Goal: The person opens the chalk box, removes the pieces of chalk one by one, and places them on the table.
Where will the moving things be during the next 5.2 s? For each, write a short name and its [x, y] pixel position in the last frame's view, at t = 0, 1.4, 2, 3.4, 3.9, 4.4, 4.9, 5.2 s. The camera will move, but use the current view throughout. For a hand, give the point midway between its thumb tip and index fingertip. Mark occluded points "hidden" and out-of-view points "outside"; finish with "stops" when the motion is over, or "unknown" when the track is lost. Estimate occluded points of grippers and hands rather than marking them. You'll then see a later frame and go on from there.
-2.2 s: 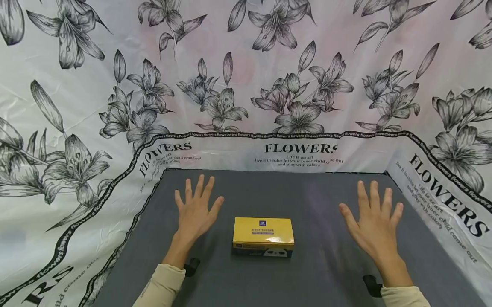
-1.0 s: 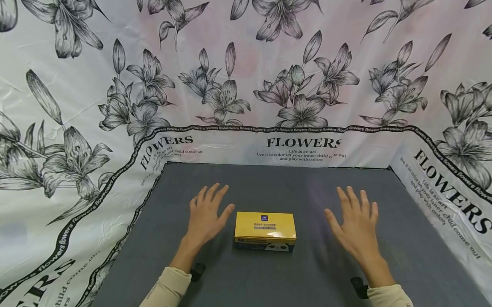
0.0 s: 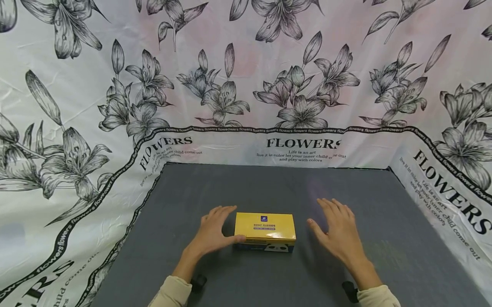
right hand: [316, 210] [277, 222] [273, 228] [269, 230] [271, 227] stops

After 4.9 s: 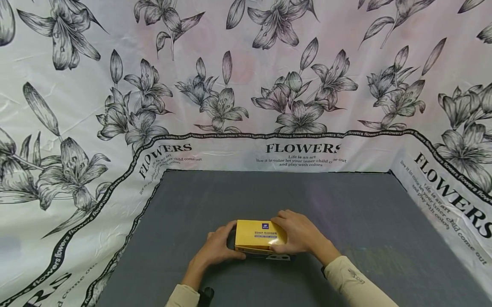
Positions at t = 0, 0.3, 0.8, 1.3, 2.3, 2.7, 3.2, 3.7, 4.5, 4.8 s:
right hand: [274, 234] [274, 232] [274, 233] [274, 232] [275, 229] [277, 228] [288, 225] [295, 228] [298, 218] [297, 218]

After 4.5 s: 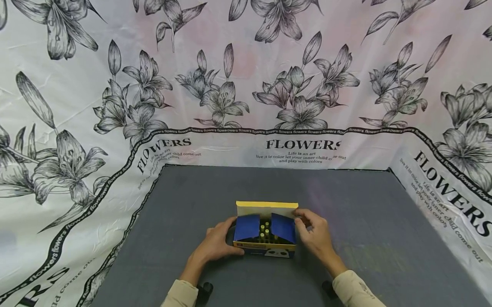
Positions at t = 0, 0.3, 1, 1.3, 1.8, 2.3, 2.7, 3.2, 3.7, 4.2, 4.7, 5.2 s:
right hand: [297, 215] [296, 215] [294, 215] [293, 215] [293, 217] [292, 217] [291, 218] [291, 216] [290, 217] [288, 219] [287, 222] [284, 225]

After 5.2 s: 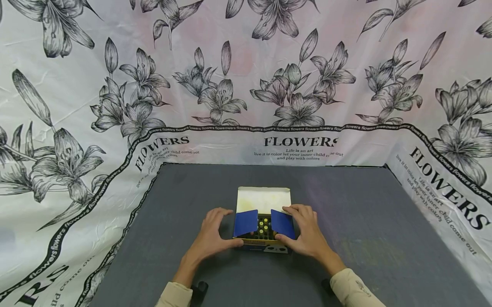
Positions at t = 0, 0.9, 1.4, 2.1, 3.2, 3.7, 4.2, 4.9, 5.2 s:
left hand: [242, 225] [258, 221] [253, 218] [243, 215] [232, 220] [233, 225] [234, 226] [237, 228] [238, 228]
right hand: [282, 221] [279, 219] [283, 217] [293, 217] [307, 225] [306, 227] [302, 229] stops

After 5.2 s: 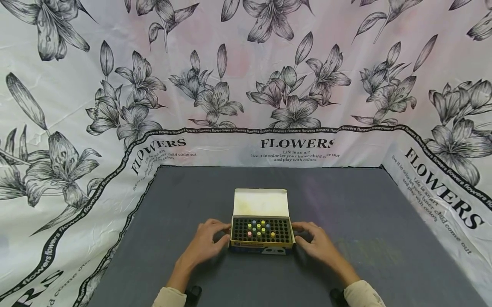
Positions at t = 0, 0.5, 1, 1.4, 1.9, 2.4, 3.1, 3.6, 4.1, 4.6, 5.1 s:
right hand: [295, 230] [294, 230] [293, 229] [290, 229] [289, 229] [292, 228] [294, 223] [291, 222] [287, 224] [282, 227] [272, 231]

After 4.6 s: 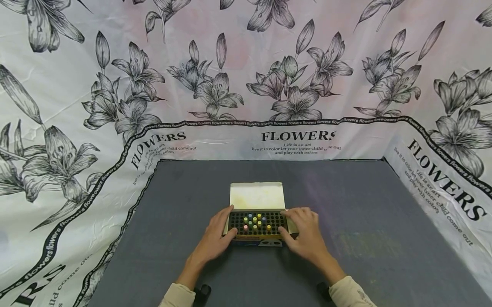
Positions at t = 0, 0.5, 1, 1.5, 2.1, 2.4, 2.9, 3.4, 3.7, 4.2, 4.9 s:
yellow chalk stick: [269, 228] [269, 228] [269, 228] [269, 228] [269, 227] [269, 227] [269, 226] [269, 224] [270, 223] [275, 220] [300, 215]
right hand: [283, 220] [273, 224] [272, 226] [270, 226] [270, 227] [271, 226] [271, 225] [272, 223] [273, 220] [282, 213] [305, 203]

